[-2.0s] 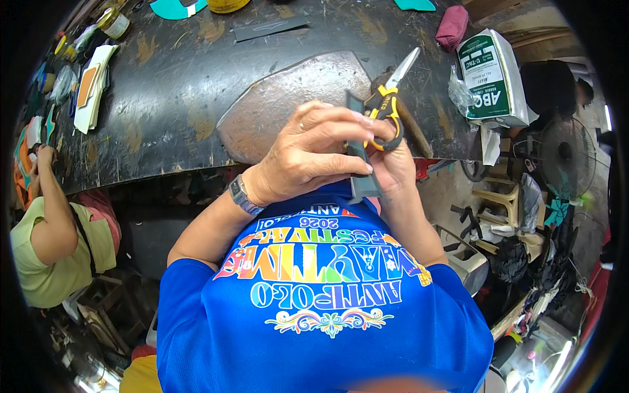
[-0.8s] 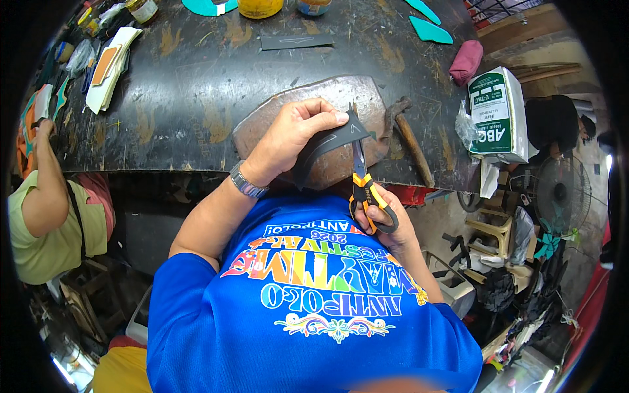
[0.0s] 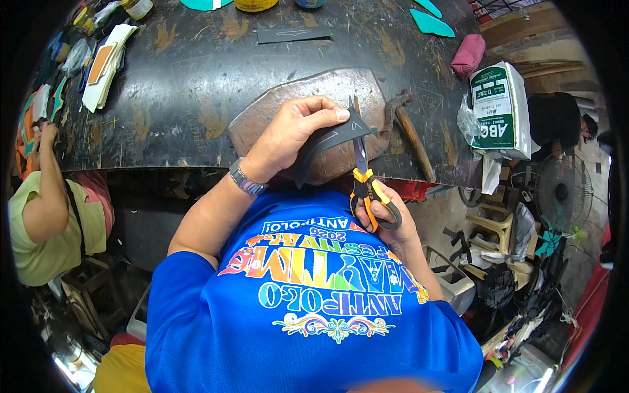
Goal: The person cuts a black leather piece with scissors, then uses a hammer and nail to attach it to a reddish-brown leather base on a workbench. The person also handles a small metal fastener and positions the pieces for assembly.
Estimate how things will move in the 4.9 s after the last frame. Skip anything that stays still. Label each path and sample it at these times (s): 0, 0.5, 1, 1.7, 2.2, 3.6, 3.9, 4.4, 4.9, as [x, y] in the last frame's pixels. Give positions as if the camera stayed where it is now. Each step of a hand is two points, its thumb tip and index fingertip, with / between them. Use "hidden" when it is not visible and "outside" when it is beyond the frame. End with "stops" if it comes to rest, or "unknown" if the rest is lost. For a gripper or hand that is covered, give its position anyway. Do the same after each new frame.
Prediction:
yellow and black scissors: [363, 174] [362, 174] [362, 175] [372, 164] [400, 121] [371, 158] [367, 160] [395, 145] [391, 144]
black leather strip: [328, 139] [327, 138] [326, 139] [325, 142] [352, 161] [305, 158] [303, 159] [267, 117] [247, 102]
left hand: [342, 113]/[344, 119] [342, 114]/[345, 118] [339, 114]/[346, 117] [340, 119]/[343, 119] [352, 172]/[360, 149] [319, 124]/[321, 112] [320, 125]/[322, 113] [273, 84]/[273, 76] [295, 45]/[290, 35]
right hand: [373, 204]/[357, 191] [376, 204]/[356, 188] [370, 205]/[359, 193] [370, 192]/[367, 184] [368, 156]/[380, 135] [376, 188]/[384, 175] [370, 190]/[380, 180] [395, 172]/[400, 163] [393, 173]/[398, 164]

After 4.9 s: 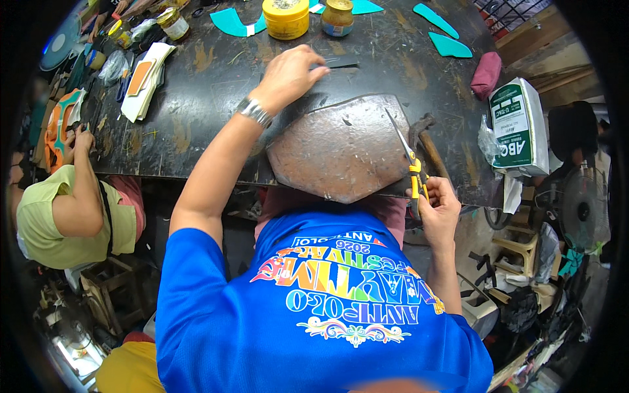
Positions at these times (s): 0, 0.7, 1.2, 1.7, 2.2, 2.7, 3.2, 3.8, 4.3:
yellow and black scissors: [415, 166] [433, 158] [395, 184] [393, 191] [392, 191] [412, 178] [436, 152] [427, 153] [408, 174]
black leather strip: [283, 126] [260, 108] stops
black leather strip: [332, 61] [382, 87] [373, 149] [375, 153] [372, 154] [373, 159] [393, 164] [391, 181] [354, 157]
left hand: [325, 73]/[320, 63] [386, 89]/[385, 80] [386, 127]/[388, 129] [387, 125]/[388, 134] [384, 126]/[385, 134] [386, 132]/[389, 131] [394, 162]/[396, 150] [388, 177]/[390, 170] [365, 134]/[367, 125]
right hand: [417, 194]/[422, 185] [418, 183]/[422, 174] [395, 212]/[391, 201] [398, 219]/[387, 207] [394, 219]/[390, 210] [404, 204]/[400, 194] [415, 177]/[414, 167] [401, 180]/[415, 168] [413, 206]/[425, 192]

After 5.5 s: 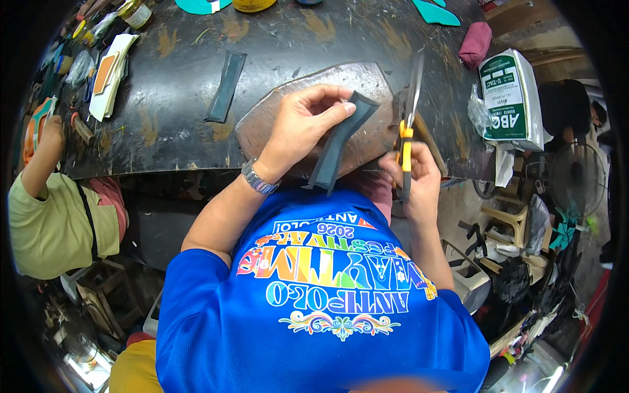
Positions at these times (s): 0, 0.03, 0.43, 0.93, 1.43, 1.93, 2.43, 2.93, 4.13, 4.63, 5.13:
yellow and black scissors: [406, 132] [408, 127] [411, 114] [403, 120] [374, 165] [373, 170] [374, 172] [396, 147] [372, 143] [370, 148] [448, 85]
black leather strip: [338, 141] [342, 142] [385, 152] [381, 156] [341, 129] [335, 135] [332, 135] [345, 131] [312, 144] [305, 149] [306, 154]
left hand: [351, 110]/[351, 96] [355, 111]/[356, 96] [368, 154]/[383, 135] [371, 180]/[390, 175] [354, 101]/[355, 98] [352, 107]/[349, 109] [351, 106]/[350, 109] [355, 122]/[354, 116] [319, 120]/[319, 100] [314, 124]/[315, 103] [306, 134]/[309, 116]
right hand: [383, 166]/[394, 155] [380, 163]/[393, 148] [384, 141]/[383, 129] [387, 149]/[379, 138] [391, 200]/[361, 182] [381, 201]/[369, 187] [386, 203]/[369, 191] [388, 176]/[385, 168] [376, 175]/[388, 162] [375, 176]/[384, 171] [450, 100]/[454, 98]

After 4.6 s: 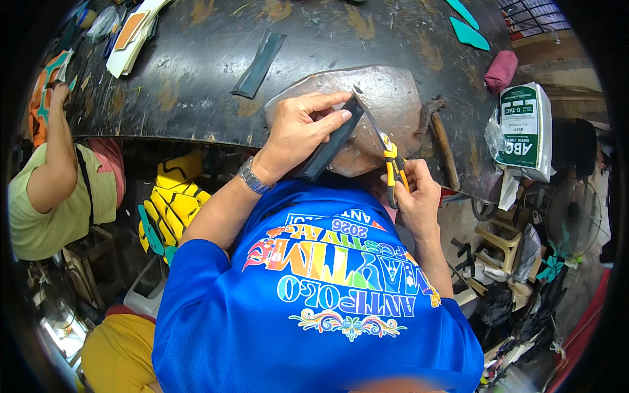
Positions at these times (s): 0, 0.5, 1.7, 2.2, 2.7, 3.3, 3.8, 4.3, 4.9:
yellow and black scissors: [390, 151] [469, 105] [452, 103] [456, 97] [457, 103] stops
black leather strip: [259, 65] [259, 65] [259, 65] [274, 46] [345, 69] [354, 63] [289, 122] [172, 280] [218, 378]
black leather strip: [332, 140] [334, 145] [265, 55] [273, 44] [339, 67] [350, 70] [291, 123] [170, 267] [218, 378]
left hand: [346, 118]/[350, 97] [341, 125]/[344, 108] [272, 36]/[262, 27] [267, 59]/[261, 53] [333, 61]/[342, 54] [334, 38]/[331, 29] [251, 99]/[260, 81] [180, 271]/[178, 263] [217, 379]/[219, 378]
right hand: [392, 179]/[401, 175] [469, 119]/[473, 118] [455, 122]/[461, 117] [455, 116]/[463, 115] [429, 113]/[441, 92] [369, 99]/[362, 85] [325, 135]/[314, 120] [247, 169]/[232, 154] [254, 119]/[261, 109]

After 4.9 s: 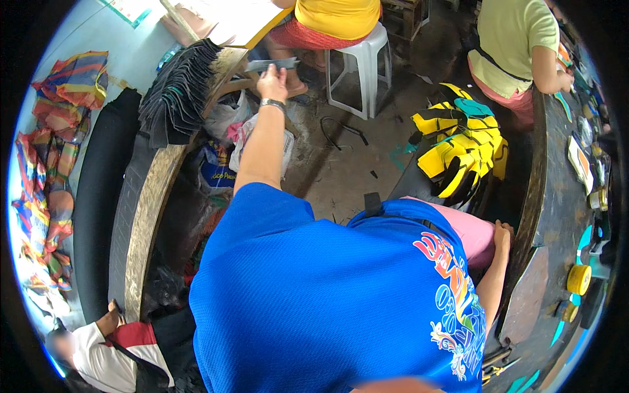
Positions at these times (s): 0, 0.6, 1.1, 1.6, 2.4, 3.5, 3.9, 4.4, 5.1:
left hand: [272, 63]/[272, 65] [223, 66]/[224, 68] [191, 78]/[194, 80] [182, 91]/[189, 89] [184, 79]/[186, 91] [495, 183]/[491, 180] [530, 281]/[543, 278] [510, 286]/[527, 284] [496, 256]/[506, 288]
right hand: [497, 220]/[499, 226] [494, 241]/[496, 247] [493, 243]/[495, 246] [484, 240]/[487, 243] [482, 236]/[484, 238] [467, 232]/[473, 229] [517, 300]/[527, 306] [513, 309]/[521, 309] [525, 305]/[529, 308]

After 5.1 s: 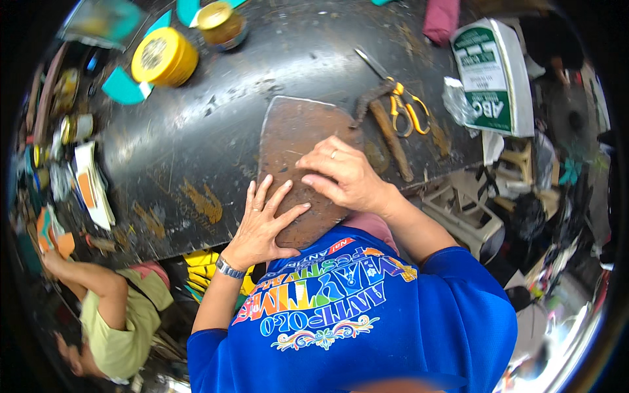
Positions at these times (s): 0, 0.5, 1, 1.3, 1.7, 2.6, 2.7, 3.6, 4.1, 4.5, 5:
brown stone slab: [305, 167] [315, 153] [313, 146] stops
reddish-brown rectangular board: hidden hidden hidden hidden hidden hidden hidden hidden hidden [360, 170] [398, 232]
left hand: [297, 252]/[309, 208] [312, 230]/[307, 178] [306, 198]/[309, 165] [302, 194]/[306, 165] [310, 218]/[288, 169] [320, 230]/[322, 219] [302, 249]/[304, 237] [272, 251]/[268, 245] [279, 258]/[278, 246] [316, 249]/[317, 235] [380, 242]/[379, 220]
right hand: [308, 180]/[304, 165] [350, 227]/[362, 228] [370, 182]/[370, 180] [363, 153]/[388, 139] [366, 103]/[377, 97] [336, 146]/[339, 142] [335, 151]/[336, 147] [338, 171]/[327, 168] [370, 139]/[358, 133] [378, 176]/[368, 172] [402, 262]/[399, 251]

